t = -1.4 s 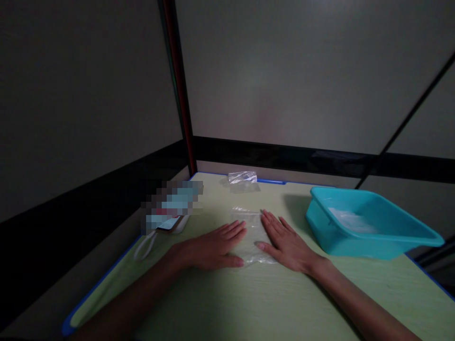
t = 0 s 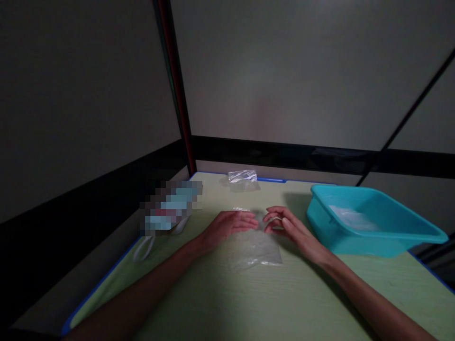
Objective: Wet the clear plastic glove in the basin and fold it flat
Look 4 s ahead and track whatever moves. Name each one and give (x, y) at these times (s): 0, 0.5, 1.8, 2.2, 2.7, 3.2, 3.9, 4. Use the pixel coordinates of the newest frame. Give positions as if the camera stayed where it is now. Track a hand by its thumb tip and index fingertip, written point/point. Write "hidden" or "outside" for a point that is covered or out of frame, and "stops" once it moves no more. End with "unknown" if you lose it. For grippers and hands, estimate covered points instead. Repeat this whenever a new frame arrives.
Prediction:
left hand: (245, 212)/(256, 218) (249, 217)/(259, 226) (229, 202)/(239, 207) (228, 202)/(238, 206) (241, 209)/(257, 221) (228, 202)/(241, 214) (240, 207)/(253, 221) (239, 206)/(253, 220)
right hand: (281, 222)/(269, 214) (278, 252)/(278, 252) (268, 246)/(263, 216) unknown

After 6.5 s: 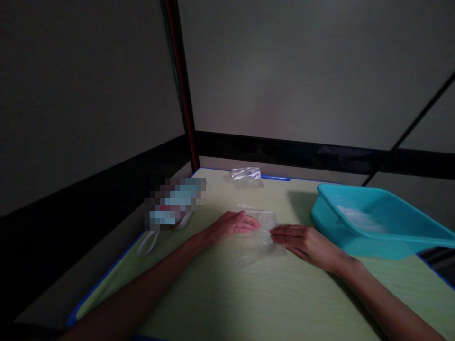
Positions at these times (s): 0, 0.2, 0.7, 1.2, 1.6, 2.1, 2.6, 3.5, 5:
clear plastic glove: (256, 238) (254, 236) (256, 229) (258, 229) (255, 231) stops
left hand: (247, 211)/(259, 226) (247, 211)/(260, 226) (247, 210)/(261, 227) (242, 206)/(257, 228) (241, 206)/(259, 225) (240, 205)/(254, 221) (240, 214)/(240, 219) (229, 245)/(236, 216) (248, 249)/(267, 231)
right hand: (283, 245)/(270, 241) (284, 244)/(270, 239) (283, 236)/(272, 238) (280, 231)/(281, 244) (277, 232)/(273, 227) (279, 232)/(276, 220) (281, 232)/(276, 216) (284, 229)/(280, 217) (292, 240)/(278, 244)

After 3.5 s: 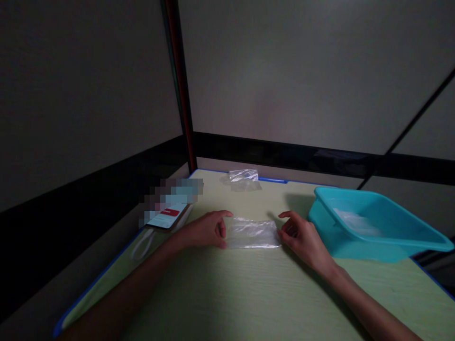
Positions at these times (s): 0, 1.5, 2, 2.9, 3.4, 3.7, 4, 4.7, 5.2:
left hand: (226, 248)/(234, 219) (246, 253)/(265, 235) (257, 281)/(274, 246) (257, 288)/(275, 250) (244, 286)/(265, 260) (246, 283)/(266, 257) (252, 283)/(269, 247) (255, 282)/(269, 245) (254, 295)/(270, 254)
right hand: (282, 232)/(277, 220) (290, 243)/(276, 247) (287, 247)/(273, 254) (285, 248)/(274, 255) (285, 248)/(273, 254) (284, 248)/(264, 247) (287, 245)/(271, 247) (282, 246)/(268, 245) (282, 244)/(270, 247)

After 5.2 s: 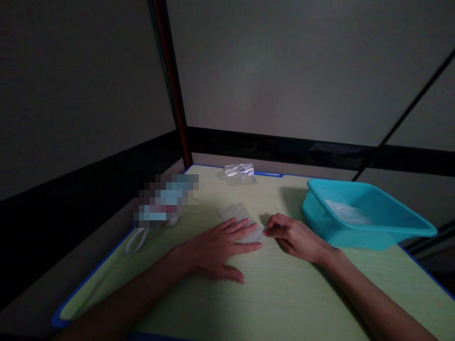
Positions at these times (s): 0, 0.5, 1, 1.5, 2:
left hand: (246, 283)/(263, 245) (255, 258)/(265, 230) (243, 235)/(252, 215) (232, 216)/(235, 198) (253, 242)/(255, 218)

